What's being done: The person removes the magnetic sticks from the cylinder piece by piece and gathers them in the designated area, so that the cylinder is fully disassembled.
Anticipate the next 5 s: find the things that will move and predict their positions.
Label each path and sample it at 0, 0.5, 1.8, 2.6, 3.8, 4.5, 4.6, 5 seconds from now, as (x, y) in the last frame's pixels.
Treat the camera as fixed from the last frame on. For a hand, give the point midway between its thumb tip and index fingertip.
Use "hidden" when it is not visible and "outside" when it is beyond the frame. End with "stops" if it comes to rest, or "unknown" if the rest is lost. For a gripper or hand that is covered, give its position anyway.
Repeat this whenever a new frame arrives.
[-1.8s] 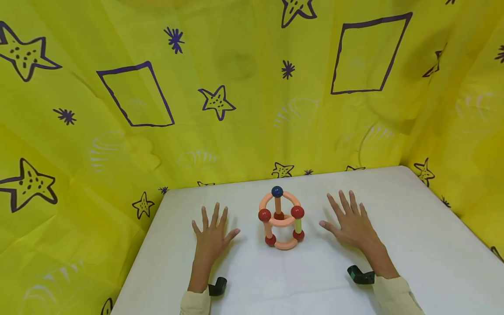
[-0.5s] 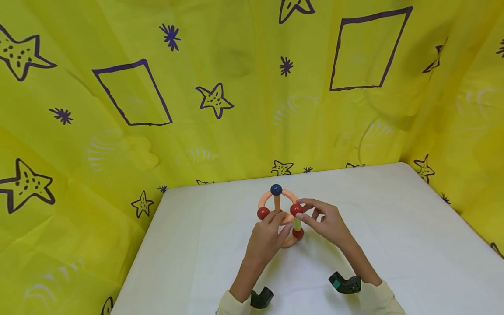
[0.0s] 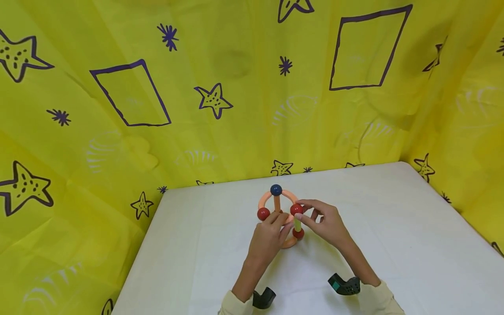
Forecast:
curved peach magnetic stick: (287, 220) (288, 220) (285, 225) (279, 227) (273, 227) stops
left hand: (296, 223) (296, 223) (295, 229) (290, 230) (272, 213) stops
right hand: (301, 211) (301, 211) (302, 211) (302, 212) (315, 217) (298, 232) stops

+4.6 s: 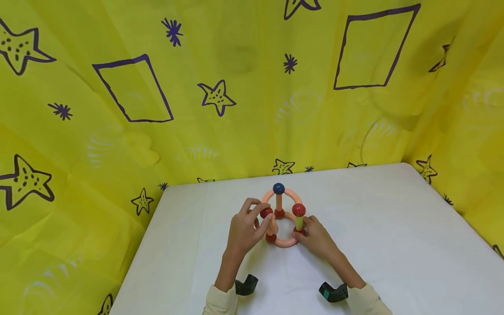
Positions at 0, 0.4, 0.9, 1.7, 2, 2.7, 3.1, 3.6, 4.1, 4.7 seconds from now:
curved peach magnetic stick: (274, 226) (275, 227) (284, 229) (291, 226) (291, 226) (293, 226) (295, 225) (299, 228) (302, 230) (309, 228)
red magnetic ball: (266, 213) (267, 214) (275, 217) (282, 219) stops
left hand: (274, 213) (275, 214) (282, 220) (288, 221) stops
right hand: (299, 233) (299, 232) (301, 225) (295, 217) (304, 214) (293, 226) (293, 225) (293, 224) (295, 223) (305, 221)

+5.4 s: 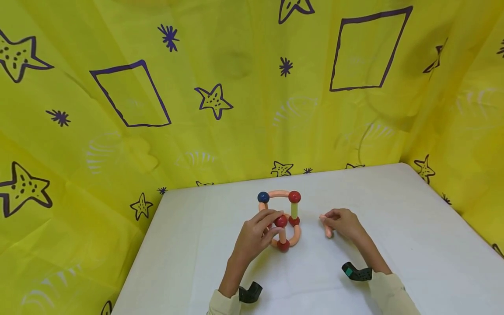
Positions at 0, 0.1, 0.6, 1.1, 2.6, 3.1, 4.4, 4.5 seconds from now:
left hand: (287, 223) (287, 223) (287, 223) (287, 222) (277, 222) (278, 224) (282, 226) (282, 226)
right hand: (327, 220) (328, 221) (330, 220) (330, 218) (290, 231) (284, 229) (288, 222) (288, 222)

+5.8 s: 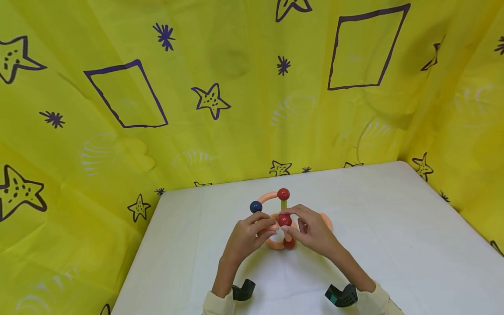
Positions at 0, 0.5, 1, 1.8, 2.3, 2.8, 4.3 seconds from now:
left hand: (279, 229) (278, 234) (278, 233) (285, 234) (293, 229) stops

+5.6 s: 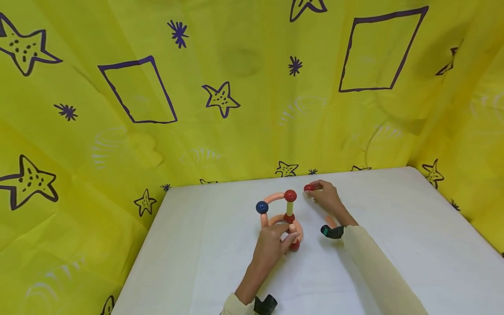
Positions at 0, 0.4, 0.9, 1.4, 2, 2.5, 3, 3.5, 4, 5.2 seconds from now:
left hand: (301, 232) (300, 233) (301, 233) (301, 232) (301, 232) (302, 235) (299, 238) (299, 247) stops
right hand: (313, 189) (310, 185) (310, 184) (311, 184) (324, 179) (309, 212) (297, 232) (296, 235) (297, 240) (301, 241)

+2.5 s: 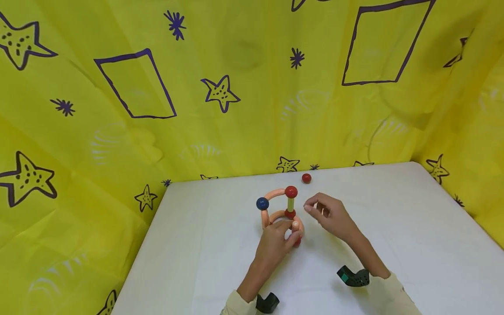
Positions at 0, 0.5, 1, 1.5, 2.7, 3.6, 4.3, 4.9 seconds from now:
straight peach magnetic stick: (295, 227) (296, 229) (296, 229) (297, 230) (304, 227) (319, 207) (345, 204) (377, 215)
left hand: (303, 231) (300, 234) (299, 243) stops
right hand: (310, 209) (298, 229) (297, 232) (298, 237) (301, 237) (319, 211) (349, 204) (384, 214)

